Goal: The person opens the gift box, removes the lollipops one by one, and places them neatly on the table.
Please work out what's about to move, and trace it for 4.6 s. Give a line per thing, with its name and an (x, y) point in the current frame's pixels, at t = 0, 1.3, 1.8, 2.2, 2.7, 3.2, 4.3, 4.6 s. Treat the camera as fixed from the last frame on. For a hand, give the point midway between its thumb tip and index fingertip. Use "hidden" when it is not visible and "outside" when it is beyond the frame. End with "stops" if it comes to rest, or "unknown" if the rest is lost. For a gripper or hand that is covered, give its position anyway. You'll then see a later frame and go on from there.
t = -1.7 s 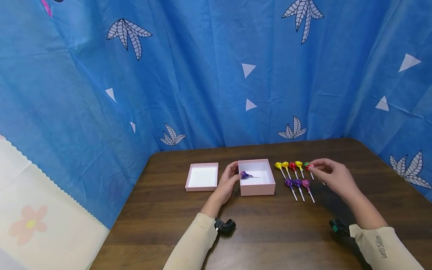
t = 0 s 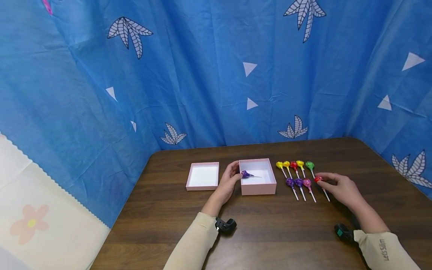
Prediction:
right hand: (318, 180) (316, 180) (319, 177) (322, 174) (322, 166) (305, 159) (261, 165) (255, 168)

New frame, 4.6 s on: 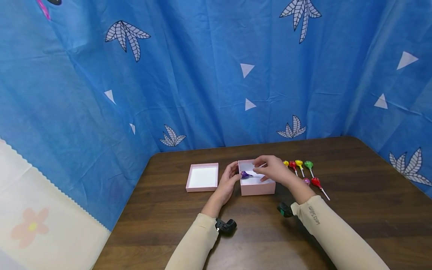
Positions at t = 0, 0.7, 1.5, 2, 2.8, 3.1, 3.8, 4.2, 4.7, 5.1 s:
purple lollipop: (246, 175) (246, 175) (244, 178) (244, 178) (244, 175) (246, 170) (258, 161) (271, 160) (294, 160) (310, 163)
right hand: (254, 168) (246, 173) (244, 179) (244, 180) (244, 175) (246, 170) (259, 160) (273, 160) (294, 158) (312, 160)

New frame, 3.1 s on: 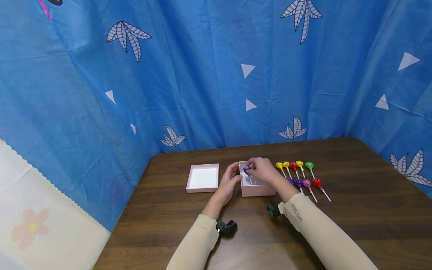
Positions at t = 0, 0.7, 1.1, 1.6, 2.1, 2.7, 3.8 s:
purple lollipop: (247, 171) (259, 161) (272, 161) (295, 160) (311, 164) (322, 171) (326, 182)
right hand: (246, 170) (259, 161) (274, 161) (295, 159) (313, 161) (323, 168) (326, 179)

